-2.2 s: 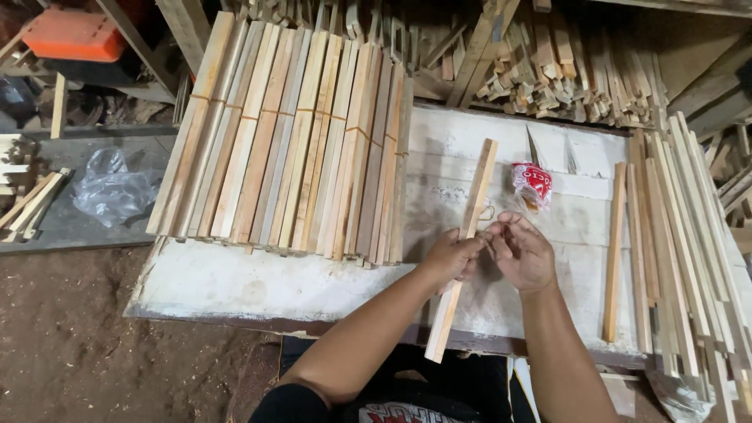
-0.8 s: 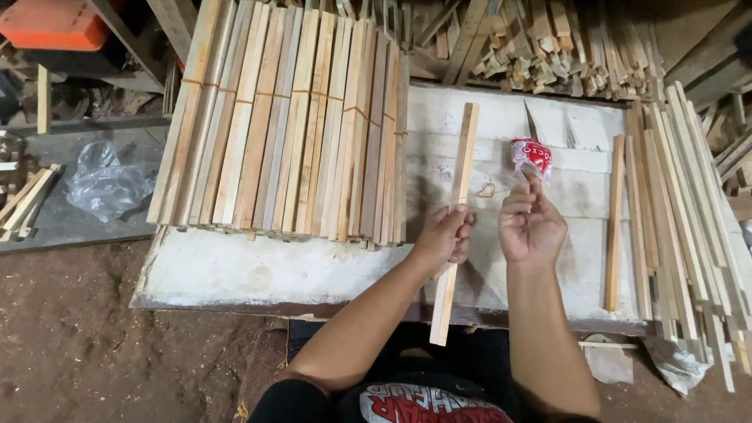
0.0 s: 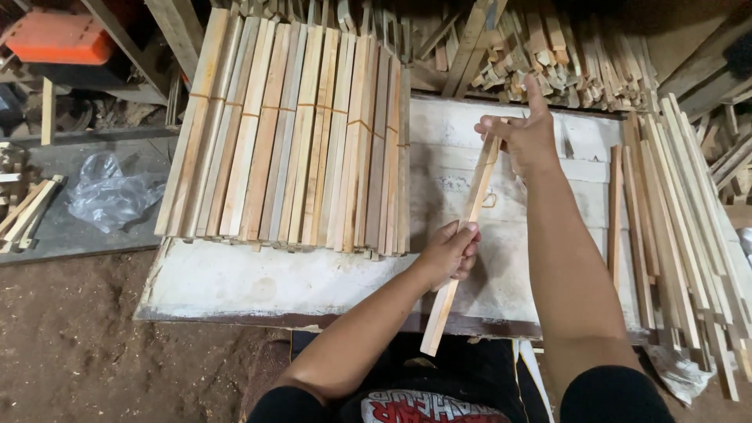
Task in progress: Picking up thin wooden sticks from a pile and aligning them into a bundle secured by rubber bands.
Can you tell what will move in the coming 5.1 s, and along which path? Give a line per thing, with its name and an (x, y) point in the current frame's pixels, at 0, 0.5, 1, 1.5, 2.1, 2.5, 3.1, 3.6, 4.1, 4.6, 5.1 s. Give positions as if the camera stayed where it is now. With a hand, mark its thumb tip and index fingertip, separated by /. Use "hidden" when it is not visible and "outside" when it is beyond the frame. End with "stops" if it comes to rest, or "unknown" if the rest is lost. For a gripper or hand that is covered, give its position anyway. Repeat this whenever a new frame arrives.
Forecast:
bundle of wooden sticks: (463, 240) (463, 235) (456, 231) (513, 203) (495, 199) (483, 195) (495, 204) (490, 201) (327, 150) (205, 122) (211, 118)
rubber band: (498, 129) (510, 144) (523, 159) (535, 175) (499, 190) (484, 186) (499, 191) (494, 191) (330, 128) (209, 102) (212, 99)
left hand: (475, 224)/(474, 241) (474, 222)/(476, 235) (468, 217)/(469, 233) (485, 240)/(485, 256) (480, 233)/(483, 247) (473, 229)/(477, 244) (480, 238)/(485, 254) (475, 238)/(482, 252) (299, 286)/(297, 283) (182, 240)/(176, 246) (196, 225)/(185, 240)
right hand: (481, 121)/(526, 75) (466, 167)/(457, 180) (460, 189)/(445, 202) (576, 120)/(542, 123) (531, 175)/(485, 168) (497, 184)/(469, 182) (524, 178)/(488, 173) (507, 170)/(508, 166) (340, 96)/(351, 101) (220, 76)/(239, 78) (220, 81)/(236, 75)

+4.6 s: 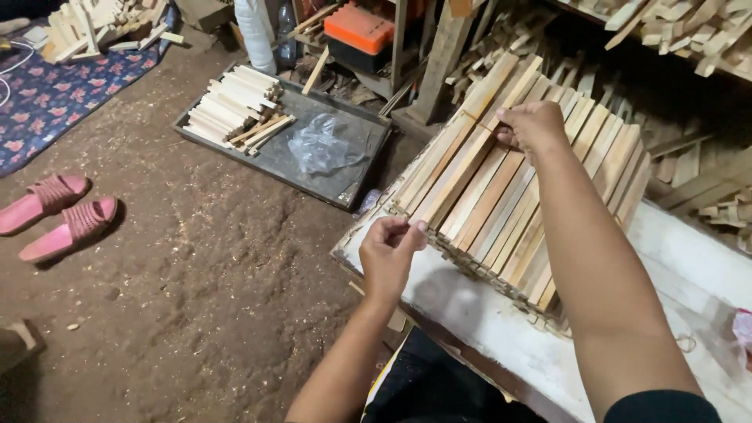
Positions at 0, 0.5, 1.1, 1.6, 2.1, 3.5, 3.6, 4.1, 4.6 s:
orange-brown wooden stick: outside outside outside outside outside (678, 362) (674, 360) (672, 354) (690, 345)
pale wooden stick: hidden hidden hidden hidden hidden outside outside (695, 360) (699, 347)
left hand: (424, 225)/(407, 224) (431, 217)/(412, 223) (522, 319)/(506, 327) outside outside (680, 377)/(678, 380) (682, 376)/(674, 369) (684, 371)/(679, 365) (695, 365)/(688, 353)
right hand: (501, 110)/(509, 116) (495, 114)/(506, 113) (597, 243)/(591, 235) outside outside outside outside outside outside

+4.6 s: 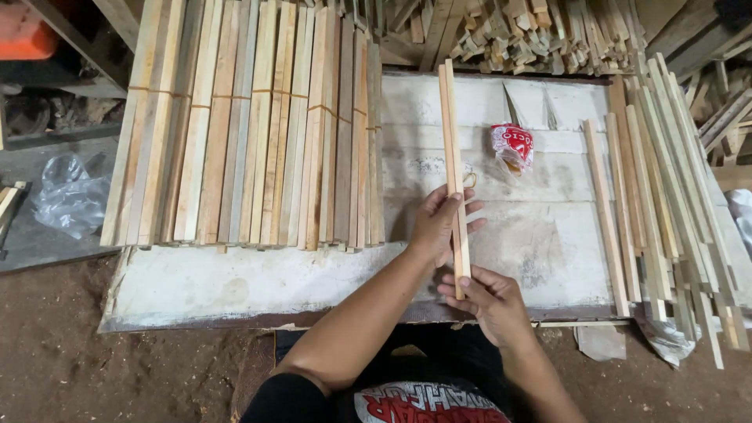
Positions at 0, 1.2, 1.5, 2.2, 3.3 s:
orange-brown wooden stick: (450, 182) (438, 175) (431, 178) (445, 192) (441, 253)
pale wooden stick: (458, 179) (446, 174) (439, 178) (453, 194) (446, 258)
rubber band: (469, 181) (469, 181) (469, 181) (470, 200) hidden
left hand: (462, 195)/(460, 186) (448, 183)/(457, 176) (436, 180)/(451, 193) (470, 205)/(466, 205) (439, 258)/(440, 283)
right hand: (457, 278)/(455, 266) (451, 288)/(443, 270) (456, 269)/(452, 255) (474, 194)/(466, 199) (537, 179)/(544, 158)

